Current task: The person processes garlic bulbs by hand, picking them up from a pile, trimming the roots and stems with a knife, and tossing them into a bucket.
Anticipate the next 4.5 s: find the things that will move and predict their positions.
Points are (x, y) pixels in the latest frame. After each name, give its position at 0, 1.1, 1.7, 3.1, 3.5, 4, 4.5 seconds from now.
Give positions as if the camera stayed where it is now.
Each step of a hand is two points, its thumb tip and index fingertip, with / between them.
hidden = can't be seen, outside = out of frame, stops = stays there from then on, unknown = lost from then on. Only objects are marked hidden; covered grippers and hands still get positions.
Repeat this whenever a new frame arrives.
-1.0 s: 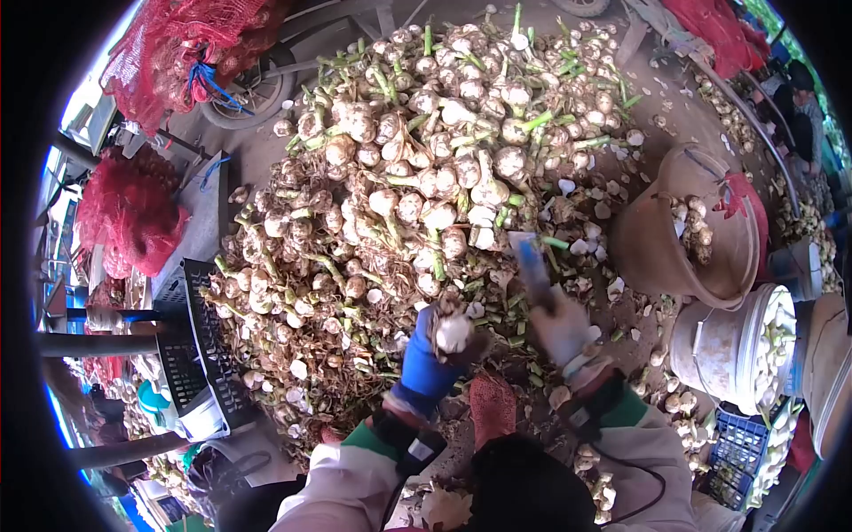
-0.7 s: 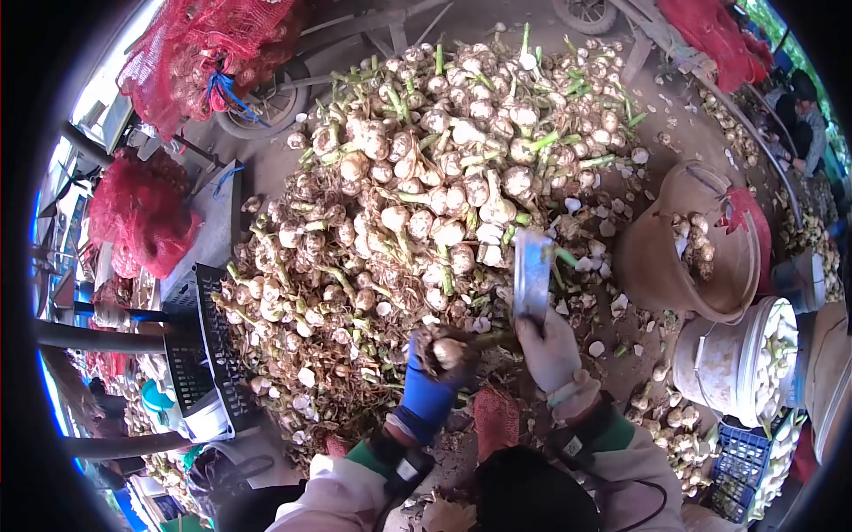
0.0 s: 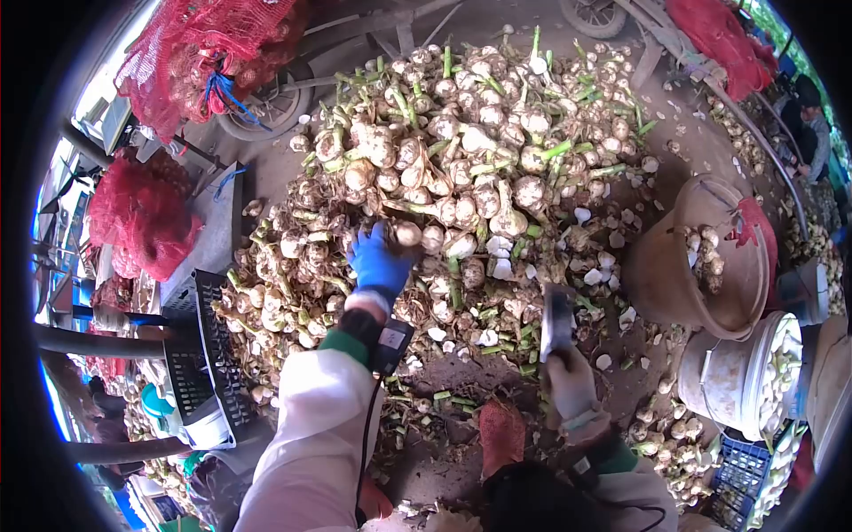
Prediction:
knife: (555, 323) (530, 308) (592, 315) (429, 386) (543, 307) (522, 325) (427, 385)
garlic bulb: (406, 235) (463, 382) hidden hidden hidden hidden hidden
garlic bulb: hidden (386, 318) (389, 299) (461, 348) hidden hidden hidden
garlic bulb: (443, 310) (443, 310) (443, 310) (443, 310) (443, 310) (480, 339) (456, 348)
left hand: (419, 256)/(387, 225) (487, 387)/(466, 352) (425, 332)/(417, 312) (468, 354)/(479, 344) (519, 417)/(524, 384) (477, 356)/(473, 343) (475, 354)/(476, 345)
right hand: (552, 357)/(546, 352) (516, 356)/(508, 351) (585, 349)/(582, 342) (485, 386)/(489, 370) (559, 338)/(562, 333) (519, 360)/(518, 354) (479, 386)/(481, 371)

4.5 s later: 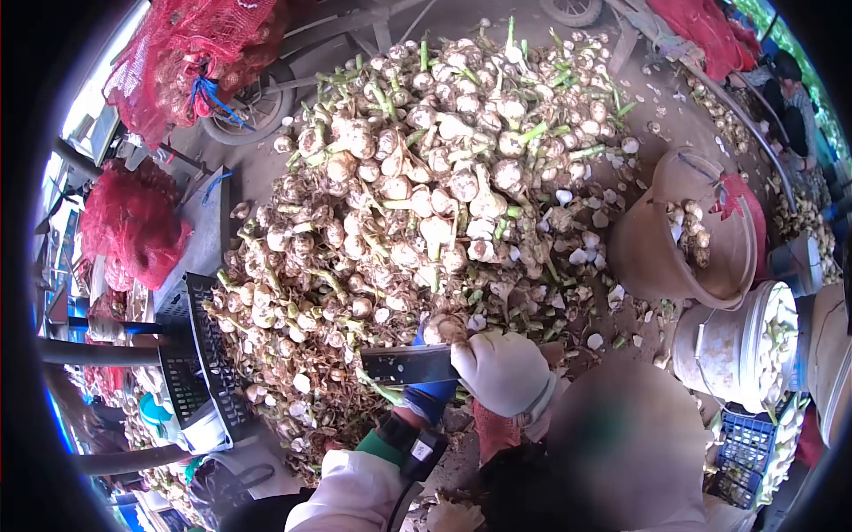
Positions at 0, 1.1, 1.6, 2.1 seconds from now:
knife: (413, 364) (589, 295) (486, 305) (530, 267)
garlic bulb: (437, 230) (436, 230) (466, 347) (445, 343)
left hand: (463, 337)/(464, 329) (444, 272)/(418, 260) (487, 359)/(478, 337) (442, 333)/(448, 313)
right hand: (465, 364)/(467, 348) (581, 326)/(577, 320) (509, 321)/(508, 310) (529, 308)/(531, 305)

